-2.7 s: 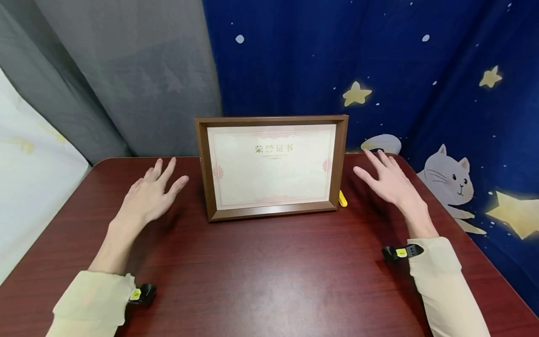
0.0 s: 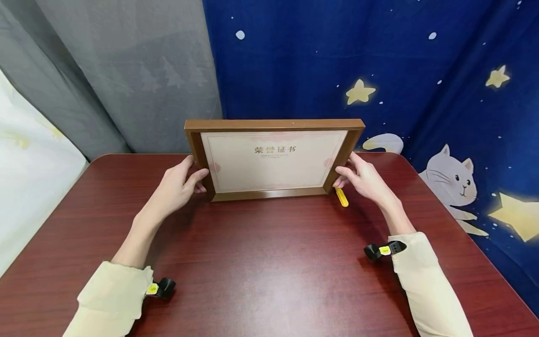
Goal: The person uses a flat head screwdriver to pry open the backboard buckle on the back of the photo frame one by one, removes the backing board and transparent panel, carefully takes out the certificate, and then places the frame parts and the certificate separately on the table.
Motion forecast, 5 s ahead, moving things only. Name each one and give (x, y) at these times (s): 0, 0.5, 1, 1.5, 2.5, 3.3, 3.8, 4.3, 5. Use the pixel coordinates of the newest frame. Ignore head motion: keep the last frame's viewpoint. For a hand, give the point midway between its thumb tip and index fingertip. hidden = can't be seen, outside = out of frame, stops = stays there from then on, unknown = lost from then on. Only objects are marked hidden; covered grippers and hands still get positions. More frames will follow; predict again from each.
brown wooden photo frame: (274, 161) (275, 165) (275, 167) (276, 170) (274, 185) (272, 196) (273, 201) (277, 202) (277, 203)
left hand: (201, 168) (192, 173) (195, 172) (199, 171) (202, 184) (204, 197) (207, 206) stops
right hand: (332, 162) (339, 168) (341, 168) (339, 168) (332, 175) (325, 196) (328, 202) (335, 203) (338, 195)

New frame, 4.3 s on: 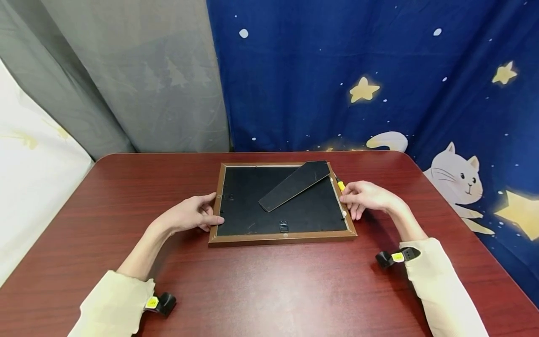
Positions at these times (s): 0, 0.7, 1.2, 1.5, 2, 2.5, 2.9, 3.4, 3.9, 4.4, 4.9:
yellow-handled flat head screwdriver: (341, 185) (346, 185) (349, 183) (356, 171) (364, 159) (357, 162) (345, 170) (333, 183) (329, 192) stops
left hand: (214, 206) (214, 206) (217, 204) (217, 205) (219, 206) (220, 206) (220, 206) (220, 207) (222, 207) stops
right hand: (338, 201) (341, 193) (351, 192) (361, 174) (372, 152) (365, 148) (347, 147) (324, 164) (314, 178) (314, 179) (312, 183)

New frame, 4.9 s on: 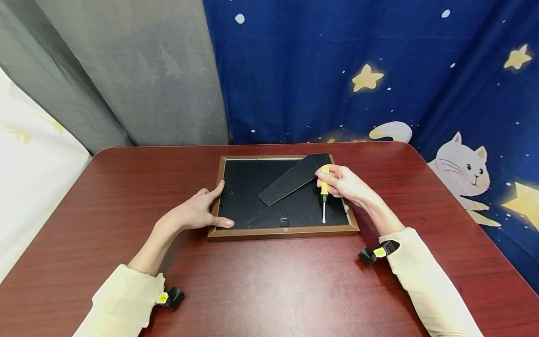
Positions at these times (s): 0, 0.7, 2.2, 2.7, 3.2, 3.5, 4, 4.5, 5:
yellow-handled flat head screwdriver: (324, 191) (323, 193) (323, 199) (329, 206) (331, 214) (332, 207) (332, 197) (336, 190) (336, 174)
right hand: (313, 176) (312, 180) (311, 187) (318, 201) (320, 212) (321, 201) (324, 187) (328, 180) (333, 160)

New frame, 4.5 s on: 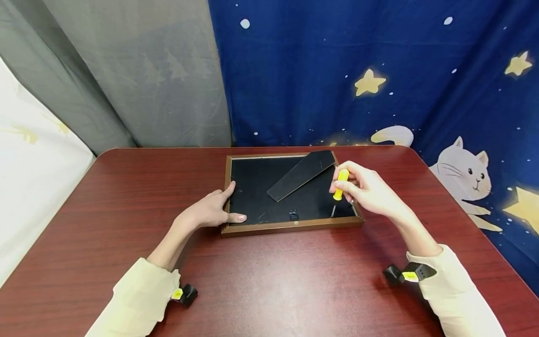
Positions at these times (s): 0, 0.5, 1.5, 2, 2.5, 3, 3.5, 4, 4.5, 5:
yellow-handled flat head screwdriver: (339, 193) (339, 177) (279, 187) (274, 191) (269, 191) (263, 191) (262, 199) (264, 204) (271, 194) (277, 184)
right hand: (331, 183) (336, 163) (273, 170) (267, 175) (260, 176) (252, 179) (249, 192) (252, 205) (261, 188) (272, 175)

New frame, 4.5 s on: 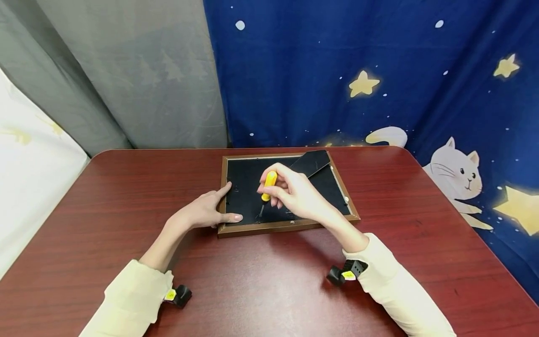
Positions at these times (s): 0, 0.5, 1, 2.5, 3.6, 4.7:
yellow-handled flat head screwdriver: (267, 194) (272, 184) (264, 186) (254, 188) (235, 182) (232, 181)
right hand: (256, 188) (268, 174) (262, 177) (253, 181) (226, 179) (223, 181)

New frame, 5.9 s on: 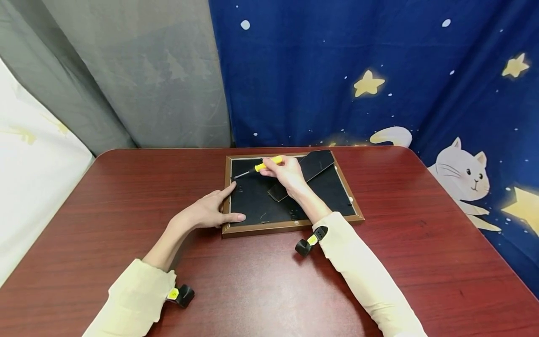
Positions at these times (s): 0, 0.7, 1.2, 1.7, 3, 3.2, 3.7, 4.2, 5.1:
yellow-handled flat head screwdriver: (259, 168) (258, 169) (256, 169) (250, 161) (233, 157) (247, 147) (277, 147) (279, 154) (268, 168)
right hand: (259, 161) (257, 162) (255, 162) (246, 155) (223, 151) (240, 140) (271, 140) (273, 149) (261, 171)

